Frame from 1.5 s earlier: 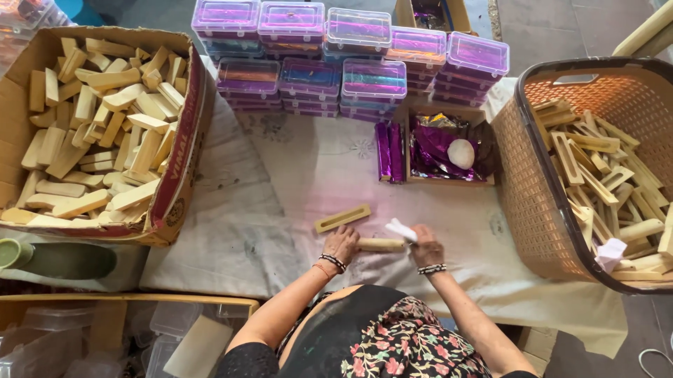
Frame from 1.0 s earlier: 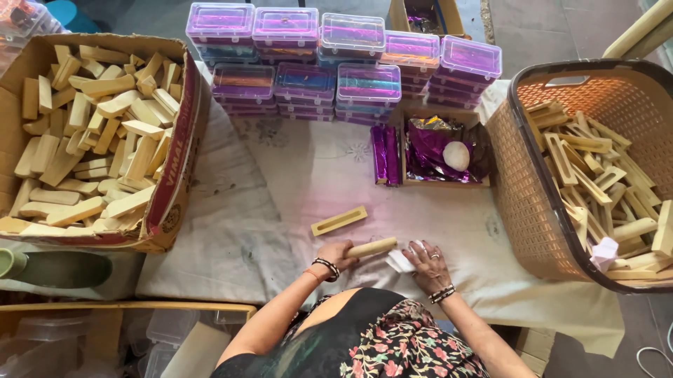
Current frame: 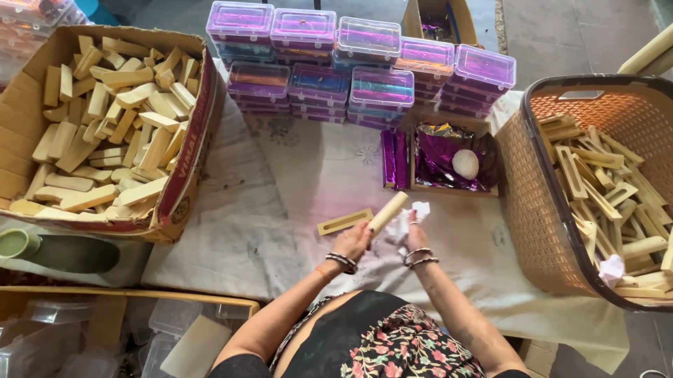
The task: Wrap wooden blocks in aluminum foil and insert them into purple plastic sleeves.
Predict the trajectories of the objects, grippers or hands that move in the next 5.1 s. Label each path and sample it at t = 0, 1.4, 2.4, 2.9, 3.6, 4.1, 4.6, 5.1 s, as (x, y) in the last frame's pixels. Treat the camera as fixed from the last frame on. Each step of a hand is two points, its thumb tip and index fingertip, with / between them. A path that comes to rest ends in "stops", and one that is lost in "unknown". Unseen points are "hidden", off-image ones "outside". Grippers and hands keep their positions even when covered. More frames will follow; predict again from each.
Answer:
rounded wooden block: (387, 213) (401, 237) (364, 236) stops
grooved wooden block: (345, 222) (345, 222) (349, 219) (343, 210) (391, 244) (389, 229) (376, 249) (363, 218)
white wiping cloth: (407, 223) (362, 239) (405, 244) (411, 242) (415, 215) (386, 218) (381, 244) (449, 227)
left hand: (368, 228)/(370, 225) (376, 255)/(372, 249) (347, 230)/(340, 222) (338, 224)/(331, 219) (380, 242)/(378, 252) (381, 248)/(380, 244) (367, 247)/(364, 240) (350, 222)/(345, 222)
right hand: (414, 212)/(395, 217) (367, 240)/(365, 229) (414, 256)/(409, 233) (423, 244)/(416, 234) (413, 215)/(413, 218) (380, 230)/(378, 228) (391, 259)/(379, 246) (441, 240)/(461, 229)

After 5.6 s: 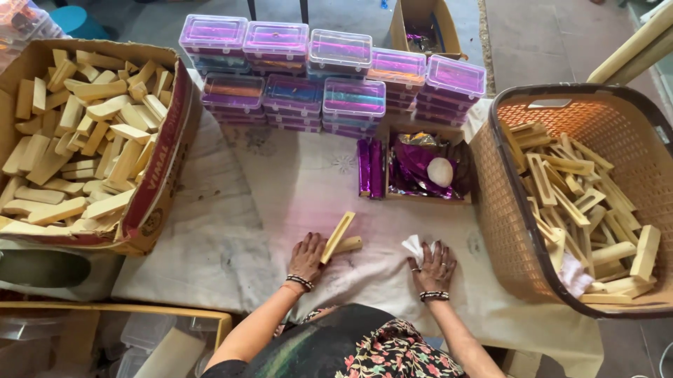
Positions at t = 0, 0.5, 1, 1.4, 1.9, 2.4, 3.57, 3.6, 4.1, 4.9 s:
grooved wooden block: (338, 237) (337, 233) (337, 233) (334, 232) (323, 235) stops
white wiping cloth: (414, 249) (412, 245) (414, 244) (412, 247) (417, 251) (423, 249) (466, 224) (468, 220) (470, 208) (464, 207)
left hand: (329, 261)/(324, 240) (321, 256)/(320, 231) (315, 248)/(317, 232) (327, 251)/(328, 235) (311, 253)/(311, 237) (311, 252)/(312, 240) (307, 249)/(308, 236) stops
right hand: (409, 259)/(426, 243) (409, 256)/(424, 238) (411, 256)/(426, 239) (407, 258)/(422, 242) (412, 260)/(426, 243) (426, 253)/(433, 245) (469, 228)/(476, 222) (470, 224)/(479, 219) (476, 207)/(480, 207) (384, 223)/(382, 219)

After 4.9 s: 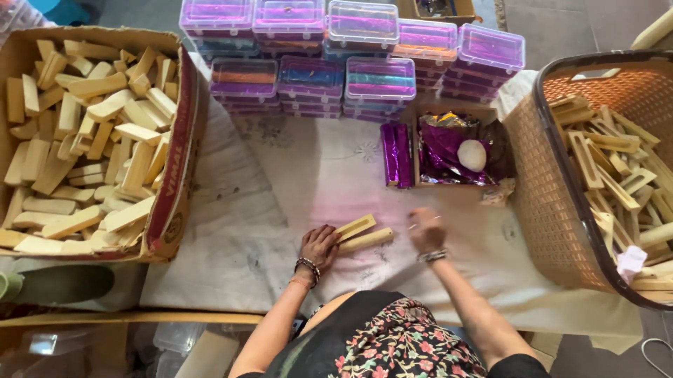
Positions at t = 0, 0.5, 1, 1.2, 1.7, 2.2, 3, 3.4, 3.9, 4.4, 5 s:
rounded wooden block: (367, 240) (386, 238) (392, 233) (404, 234) (357, 237) (355, 246) (357, 236) (364, 236) (359, 237) stops
grooved wooden block: (352, 229) (350, 227) (356, 232) (355, 233) (352, 245) (355, 253) (357, 242) (364, 242) (359, 244) stops
left hand: (336, 246)/(338, 234) (332, 242)/(325, 228) (339, 244)/(331, 230) (338, 245)/(330, 231) (347, 257)/(332, 224) (340, 259)/(337, 244) (343, 247)/(344, 229) stops
right hand: (414, 218)/(412, 214) (401, 244)/(398, 233) (410, 236)/(406, 227) (422, 237)/(419, 228) (380, 242)/(375, 232) (370, 255)/(365, 236) (369, 245)/(367, 227) (377, 235)/(386, 217) (373, 247)/(371, 229) stops

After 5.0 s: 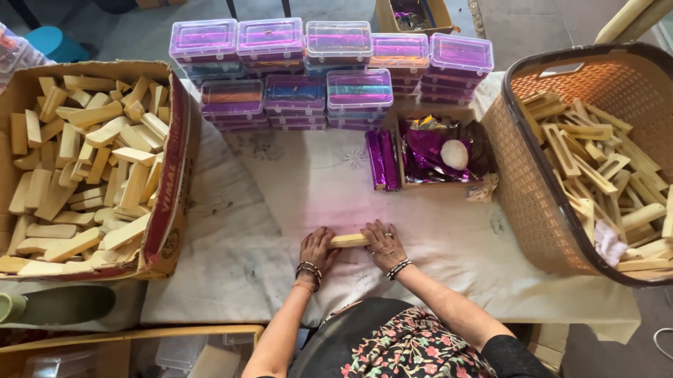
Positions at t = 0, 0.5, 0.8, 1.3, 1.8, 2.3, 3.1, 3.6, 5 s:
purple and silver foil sheet: (429, 152) (429, 152) (429, 152) (429, 152) (429, 152) (429, 152) (438, 153) (434, 159) (295, 225)
left hand: (338, 250)/(332, 232) (336, 252)/(331, 233) (339, 253)/(332, 235) (340, 257)/(330, 238) (357, 240)/(350, 225) (414, 183)/(419, 170) (421, 155)/(422, 147) (420, 171)/(423, 165) (318, 248)/(316, 244)
right hand: (368, 247)/(363, 230) (411, 252)/(409, 236) (419, 252)/(417, 238) (420, 251)/(418, 237) (453, 184)/(455, 171) (451, 161)/(462, 143) (452, 169)/(461, 143) (451, 164)/(464, 144) (391, 233)/(392, 218)

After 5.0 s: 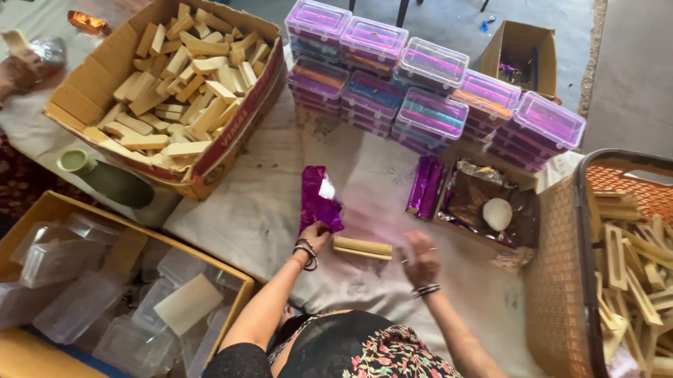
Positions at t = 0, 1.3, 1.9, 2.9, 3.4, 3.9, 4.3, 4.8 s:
rounded wooden block: (363, 246) (390, 259) (396, 268) stops
grooved wooden block: (362, 254) (384, 263) (390, 274) stops
purple and silver foil sheet: (320, 202) (347, 218) (334, 218) (338, 223) (330, 220) stops
left hand: (330, 230)/(330, 226) (346, 232)/(353, 224) (331, 226)/(342, 229) (308, 231)/(303, 214) (328, 257)/(337, 235) (332, 244)/(335, 228) (327, 235)/(329, 210) (323, 200)/(326, 189)
right hand: (401, 246)/(409, 232) (386, 267)/(402, 256) (351, 236)/(352, 231) (353, 243)/(368, 234) (347, 241)/(343, 221) (316, 266)/(312, 257) (343, 259)/(345, 240) (332, 260)/(343, 234)

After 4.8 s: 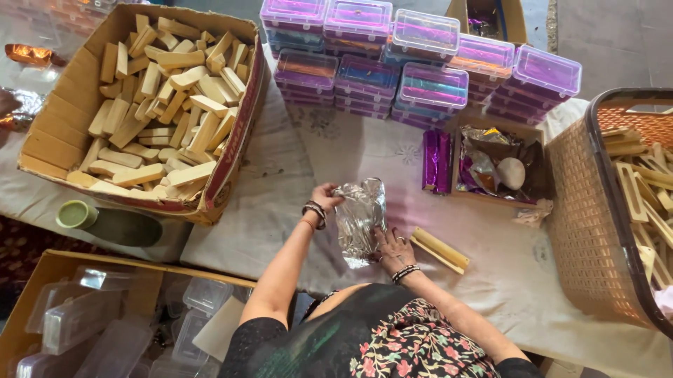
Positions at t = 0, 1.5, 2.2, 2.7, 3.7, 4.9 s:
rounded wooden block: (441, 247) (441, 228) (472, 229) (403, 209) (364, 241) (369, 233)
grooved wooden block: (436, 255) (437, 232) (467, 229) (399, 211) (364, 246) (369, 237)
left hand: (344, 198)/(343, 186) (369, 254)/(377, 235) (370, 256)/(381, 224) (390, 257)/(395, 237) (348, 238)/(347, 222) (350, 238)/(352, 233)
right hand: (372, 255)/(378, 226) (439, 241)/(449, 229) (452, 234)/(462, 231) (395, 221)/(401, 215) (380, 245)/(375, 232) (379, 243)/(381, 224)

